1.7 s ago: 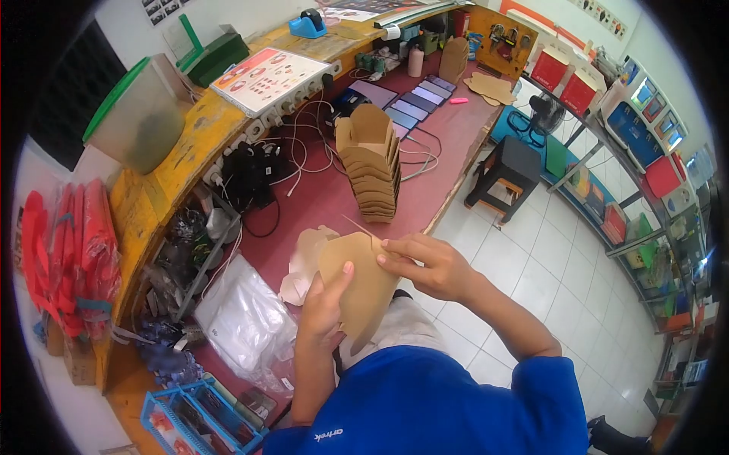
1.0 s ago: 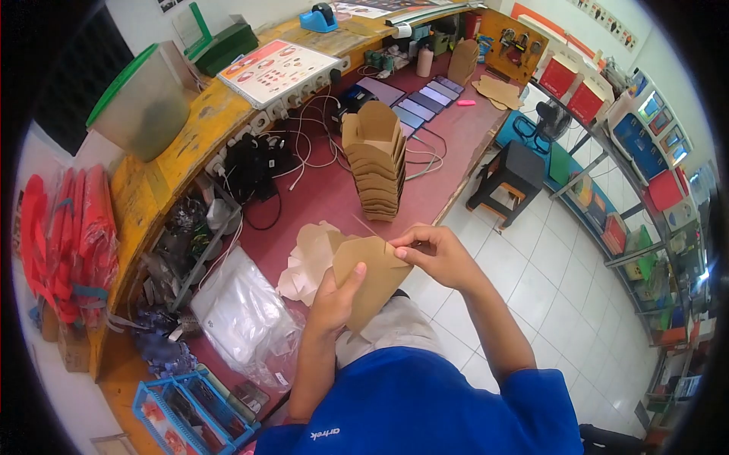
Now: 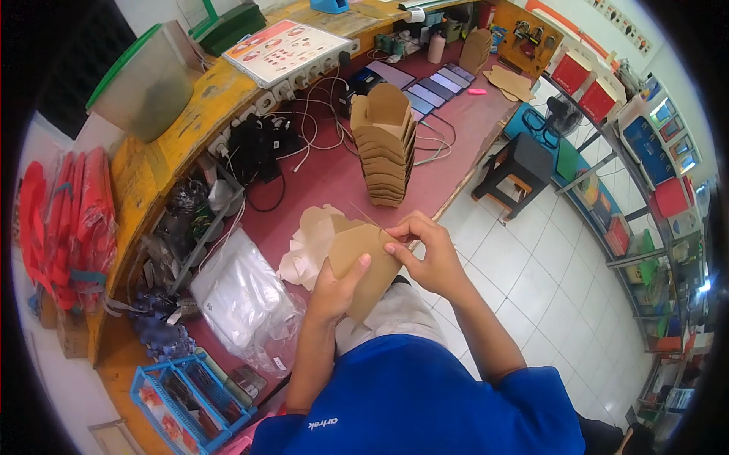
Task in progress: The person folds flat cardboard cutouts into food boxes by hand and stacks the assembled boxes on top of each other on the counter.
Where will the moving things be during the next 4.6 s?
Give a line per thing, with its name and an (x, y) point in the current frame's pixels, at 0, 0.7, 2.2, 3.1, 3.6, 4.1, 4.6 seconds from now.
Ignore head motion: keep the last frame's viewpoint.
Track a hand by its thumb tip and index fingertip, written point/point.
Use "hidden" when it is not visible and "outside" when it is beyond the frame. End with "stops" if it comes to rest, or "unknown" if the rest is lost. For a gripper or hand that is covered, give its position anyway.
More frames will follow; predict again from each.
brown cardboard food box: (367, 264) (353, 229) (373, 259) (382, 265) (358, 253) (361, 250) (340, 217)
left hand: (364, 255)/(365, 238) (376, 299)/(397, 286) (367, 259)/(365, 226) (373, 248)/(370, 244) (349, 239)/(358, 233) (295, 231)/(321, 233) (341, 234)/(340, 213)
right hand: (388, 247)/(388, 235) (439, 231)/(415, 227) (377, 254)/(376, 222) (382, 253)/(382, 248) (377, 244)/(374, 237) (400, 231)/(396, 225) (376, 260)/(371, 253)

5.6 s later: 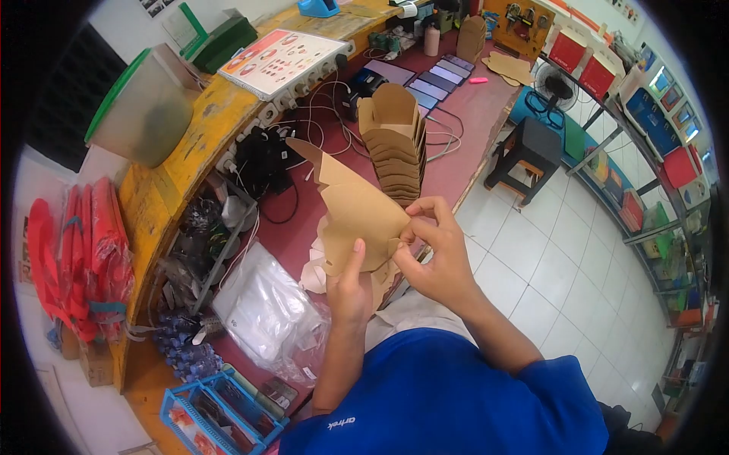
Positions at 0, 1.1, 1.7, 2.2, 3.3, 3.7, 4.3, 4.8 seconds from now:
brown cardboard food box: (358, 218) (358, 224) (353, 227) (359, 271) (378, 268) (384, 274) (382, 271) (367, 281)
left hand: (356, 242)/(352, 219) (353, 246)/(348, 224) (362, 250)/(369, 232) (364, 308)/(362, 285) (372, 267)/(369, 263) (375, 263)/(372, 258) (371, 244)/(367, 238) (349, 279)/(358, 254)
right hand: (403, 247)/(408, 244) (404, 240)/(405, 234) (394, 238)/(404, 211) (386, 267)/(381, 237) (382, 272)/(383, 256) (383, 265)/(389, 260) (382, 243)/(384, 240) (382, 233)/(381, 230)

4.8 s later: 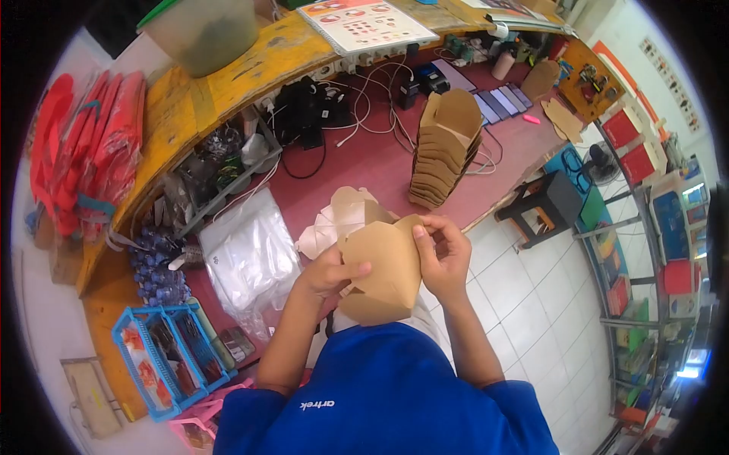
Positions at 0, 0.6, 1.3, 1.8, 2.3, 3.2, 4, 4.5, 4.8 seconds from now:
brown cardboard food box: (383, 268) (380, 263) (376, 259) (383, 257) (387, 252) (388, 251) (404, 257) (410, 279) (407, 278)
left hand: (367, 260)/(381, 239) (380, 259)/(388, 236) (382, 252)/(388, 229) (391, 258)/(400, 245) (393, 257)/(398, 244) (384, 302)/(402, 296) (397, 231)/(410, 219) (409, 243)/(404, 234) (415, 245)/(419, 236)
right hand: (415, 228)/(415, 224) (424, 254)/(408, 243) (423, 254)/(402, 248) (411, 249)/(410, 240) (400, 252)/(409, 247) (444, 228)/(435, 221) (429, 261)/(431, 243) (421, 254)/(421, 236) (425, 253)/(425, 244)

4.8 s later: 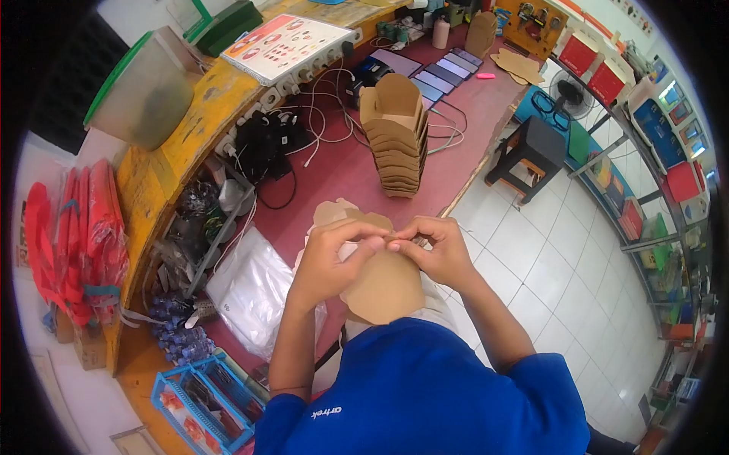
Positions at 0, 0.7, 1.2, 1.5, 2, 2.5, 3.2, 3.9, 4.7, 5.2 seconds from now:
brown cardboard food box: (382, 276) (378, 263) (370, 241) (355, 253) (322, 234) (320, 226) (293, 239) (368, 205) (382, 204) (391, 196)
left hand: (377, 243)/(380, 233) (363, 238)/(363, 238) (335, 243)/(343, 238) (334, 255)/(348, 257) (322, 238)/(324, 217) (320, 239)/(319, 217) (301, 256)/(291, 242) (378, 220)/(355, 220) (381, 207)/(361, 207) (431, 243)/(330, 213)
right hand: (392, 247)/(391, 238) (389, 245)/(391, 240) (403, 204)/(407, 204) (379, 216)/(380, 211) (366, 255)/(359, 247) (355, 240)/(359, 235) (322, 224)/(319, 217) (387, 190)/(370, 165) (418, 209)/(367, 171) (441, 200)/(365, 153)

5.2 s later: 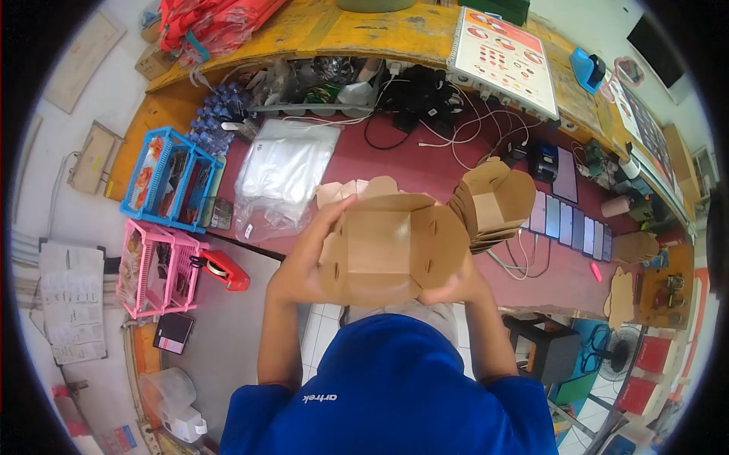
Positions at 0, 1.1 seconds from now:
brown cardboard food box: (390, 248) (528, 192)
left hand: (362, 304)/(349, 200) (480, 179)/(494, 163)
right hand: (410, 297)/(420, 202) (505, 222)/(555, 217)

